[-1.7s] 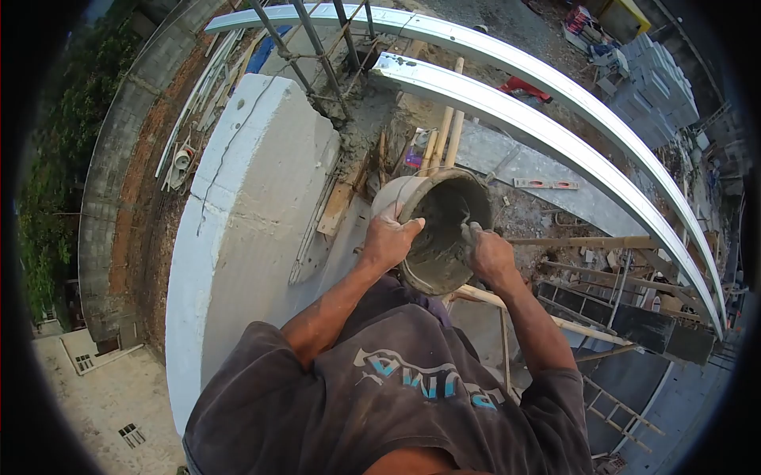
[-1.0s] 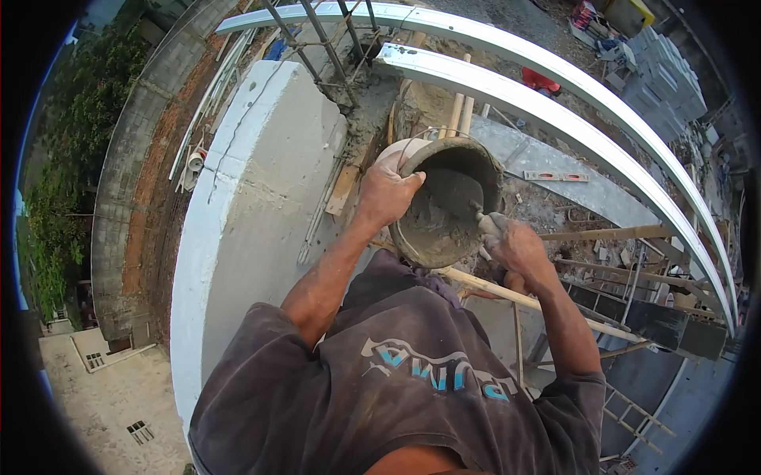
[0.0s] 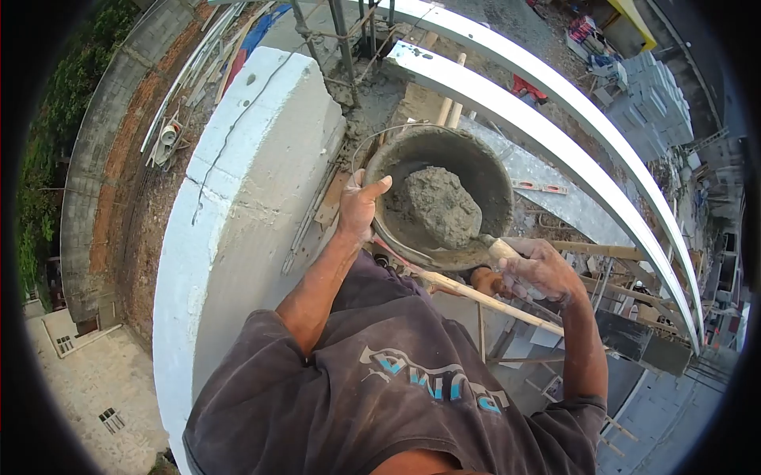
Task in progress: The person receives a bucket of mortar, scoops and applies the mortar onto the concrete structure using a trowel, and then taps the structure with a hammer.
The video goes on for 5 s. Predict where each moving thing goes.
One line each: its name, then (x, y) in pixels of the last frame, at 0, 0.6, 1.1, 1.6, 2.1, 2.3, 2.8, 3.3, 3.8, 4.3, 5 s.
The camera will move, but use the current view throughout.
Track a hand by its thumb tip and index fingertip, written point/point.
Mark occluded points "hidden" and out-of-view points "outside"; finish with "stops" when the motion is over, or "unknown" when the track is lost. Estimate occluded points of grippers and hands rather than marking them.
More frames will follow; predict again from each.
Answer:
mortar bucket: (440, 196) (418, 210) (420, 212) (426, 217) (453, 209) (464, 205) (473, 209) (495, 226) (482, 201) (438, 201) (434, 197)
wooden-handled trowel: (468, 226) (384, 85) (387, 95) (392, 95) (468, 207) (451, 214) (470, 222) (479, 238) (471, 232) (495, 180) (393, 13)
left hand: (386, 180)/(384, 170) (382, 197)/(377, 179) (389, 198)/(384, 177) (398, 205)/(389, 192) (426, 201)/(415, 187) (442, 181)/(437, 166) (447, 177)/(445, 157) (501, 199)/(498, 187) (435, 170)/(431, 158) (393, 187)/(395, 174) (390, 185)/(391, 167)
right hand: (503, 263)/(499, 267) (395, 116)/(405, 110) (406, 135)/(400, 112) (409, 131)/(408, 105) (473, 241)/(478, 210) (476, 246)/(465, 216) (499, 252)/(490, 231) (498, 255)/(487, 256) (503, 259)/(486, 246) (564, 211)/(536, 211) (407, 7)/(413, 20)

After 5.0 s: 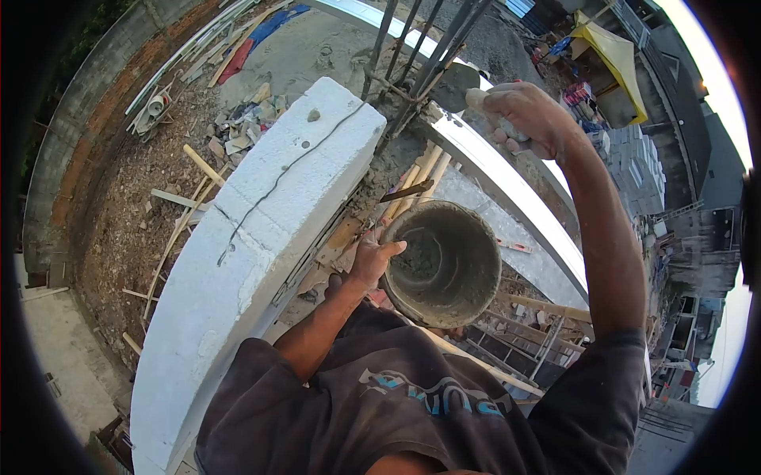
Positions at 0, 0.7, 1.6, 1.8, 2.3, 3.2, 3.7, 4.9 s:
mortar bucket: (440, 264) (477, 273) (518, 294) (522, 299) (514, 296) (516, 292) (437, 264) (435, 264)
wooden-handled trowel: (467, 94) (499, 276) (519, 297) (508, 293) (515, 299) (492, 297) (518, 176) (439, 89)
left hand: (403, 245)/(404, 226) (450, 252)/(448, 240) (513, 258)/(508, 247) (523, 261)/(516, 253) (514, 262)/(512, 251) (506, 256)/(504, 241) (404, 246)/(402, 239) (411, 245)/(410, 231)
right hand: (486, 98)/(480, 106) (498, 307)/(510, 282) (520, 336)/(526, 310) (513, 331)/(516, 305) (511, 333)/(518, 310) (514, 329)/(498, 316) (568, 206)/(543, 206) (468, 94)/(455, 92)

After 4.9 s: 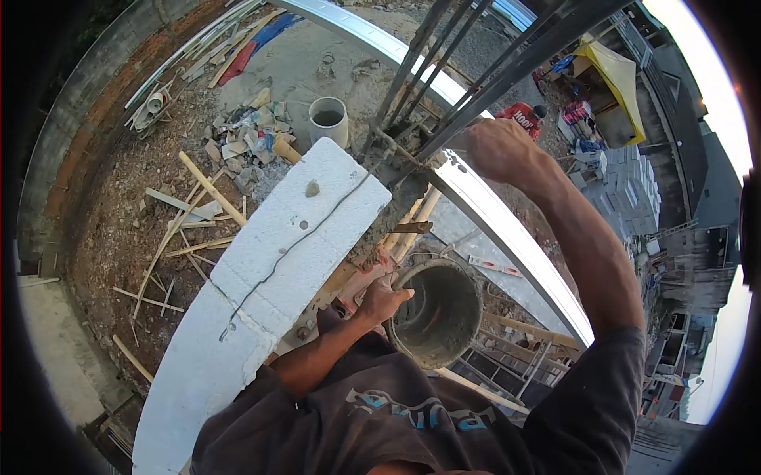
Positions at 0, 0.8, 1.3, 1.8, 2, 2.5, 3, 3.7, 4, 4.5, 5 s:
mortar bucket: (434, 311) (434, 312) (433, 312) (434, 315) (432, 315) (435, 320) (415, 315) (415, 323) (411, 322) (416, 316) (419, 309)
wooden-handled trowel: (454, 141) (456, 146) (461, 136) (522, 197) (493, 214) (500, 186) (433, 266) (441, 228) (448, 217) (440, 205) (428, 197)
left hand: (411, 293)/(411, 276) (417, 293)/(416, 271) (410, 295)/(407, 280) (411, 297)/(409, 280) (411, 297)/(409, 282) (410, 303)/(406, 292) (392, 300)/(389, 284) (389, 310)/(384, 296) (383, 310)/(380, 295) (392, 302)/(388, 287) (395, 295)/(393, 282)
right hand: (485, 151)/(471, 145) (491, 147)/(480, 136) (506, 145)/(480, 130) (543, 253)/(551, 222) (520, 261)/(526, 235) (531, 235)/(537, 208) (464, 305)/(467, 281) (479, 265)/(479, 241) (484, 256)/(486, 232) (468, 240)/(466, 211) (461, 222)/(457, 195)

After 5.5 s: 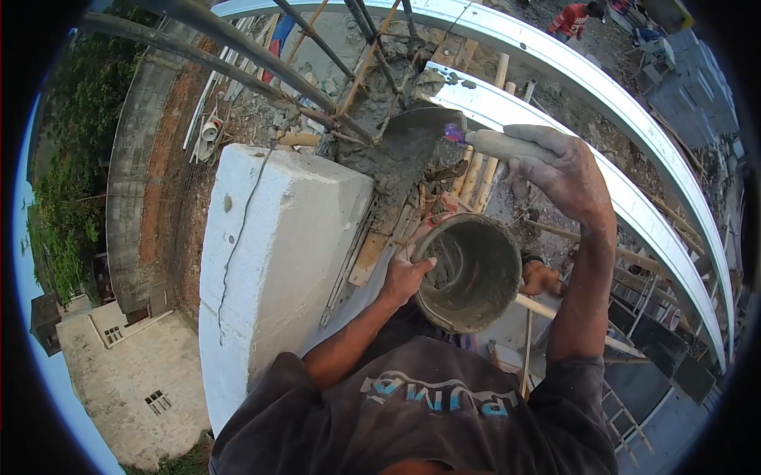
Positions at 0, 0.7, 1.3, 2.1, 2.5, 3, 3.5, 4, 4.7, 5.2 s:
mortar bucket: (467, 272) (460, 290) (452, 289) (456, 276) (464, 278) (458, 271) (458, 267) (460, 272) (451, 273) (441, 278)
wooden-handled trowel: (458, 133) (460, 192) (409, 169) (455, 199) (417, 55) (420, 48) (403, 63) (405, 41) (514, 145) (435, 199)
left hand: (431, 261)/(431, 246) (433, 268)/(431, 254) (430, 273)/(425, 242) (431, 264)/(428, 248) (432, 261)/(428, 242) (425, 259)/(422, 244) (423, 255)/(420, 237) (426, 256)/(428, 254) (422, 267)/(418, 257) (401, 279)/(400, 271)
right hand: (515, 163)/(512, 132) (468, 241)/(459, 228) (420, 219)/(435, 195) (475, 283)/(499, 237) (500, 66)/(463, 28) (438, 27)/(430, 36) (426, 41)/(432, 56) (456, 18)/(432, 16) (551, 266)/(554, 215) (412, 239)/(412, 236)

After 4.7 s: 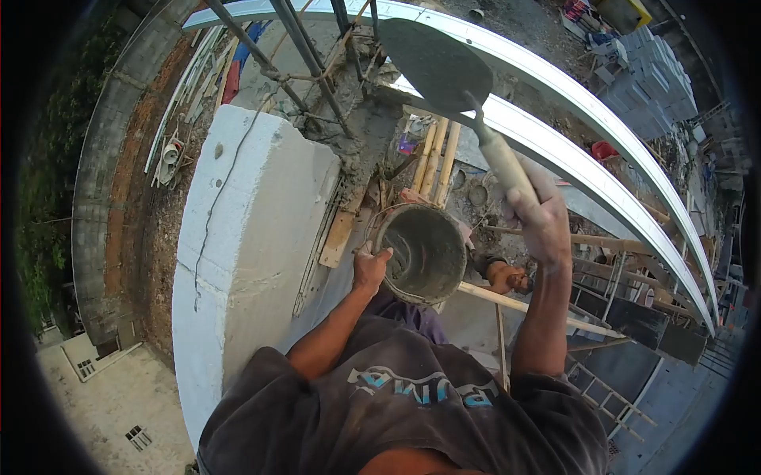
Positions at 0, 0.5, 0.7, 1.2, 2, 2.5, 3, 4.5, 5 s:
mortar bucket: (419, 254) (409, 264) (403, 267) (398, 273) (435, 289) (511, 268) hidden hidden hidden
wooden-handled trowel: (464, 97) (397, 178) (394, 182) (388, 198) (479, 258) (533, 352) (515, 361) (441, 356) (460, 356)
claw hammer: hidden hidden hidden hidden hidden hidden hidden (419, 298) (461, 313)
left hand: (390, 250)/(385, 242) (370, 267)/(368, 260) (369, 273)/(368, 266) (361, 277)/(359, 272) (401, 281)/(400, 274) (504, 234)/(497, 234) (532, 186)/(514, 178) (419, 302)/(414, 295) (459, 329)/(458, 310)
right hand: (511, 189)/(507, 158) (379, 216)/(378, 215) (377, 215)/(375, 216) (367, 231)/(365, 233) (464, 308)/(462, 306) (515, 372)/(509, 371) (493, 375)/(484, 375) (427, 357)/(422, 360) (452, 351)/(443, 355)

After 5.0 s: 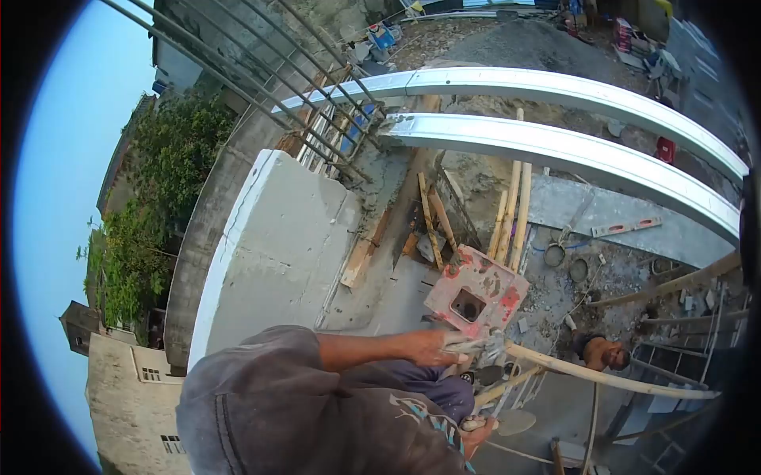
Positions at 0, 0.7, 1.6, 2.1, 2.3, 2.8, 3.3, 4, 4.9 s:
wooden-handled trowel: (504, 424) (531, 401) (545, 393) (540, 397) (536, 400) (535, 386) (536, 382) (386, 83) (377, 84)
claw hammer: (468, 346) (199, 145) (195, 147) (206, 125) (200, 129) (198, 125) (173, 152) (197, 237) (205, 225)
left hand: (461, 362)/(470, 344) (196, 118)/(198, 124) (193, 104)/(205, 97) (206, 78)/(214, 81) (198, 70)/(204, 75) (191, 68)/(205, 68) (144, 116)/(156, 109) (198, 230)/(207, 230) (204, 230)/(214, 232)
right hand: (496, 417)/(484, 420) (509, 393)/(508, 396) (512, 398)/(515, 401) (512, 405)/(516, 407) (510, 408)/(515, 410) (507, 413)/(513, 415) (503, 407)/(510, 407) (406, 89)/(414, 79) (396, 63)/(394, 61)

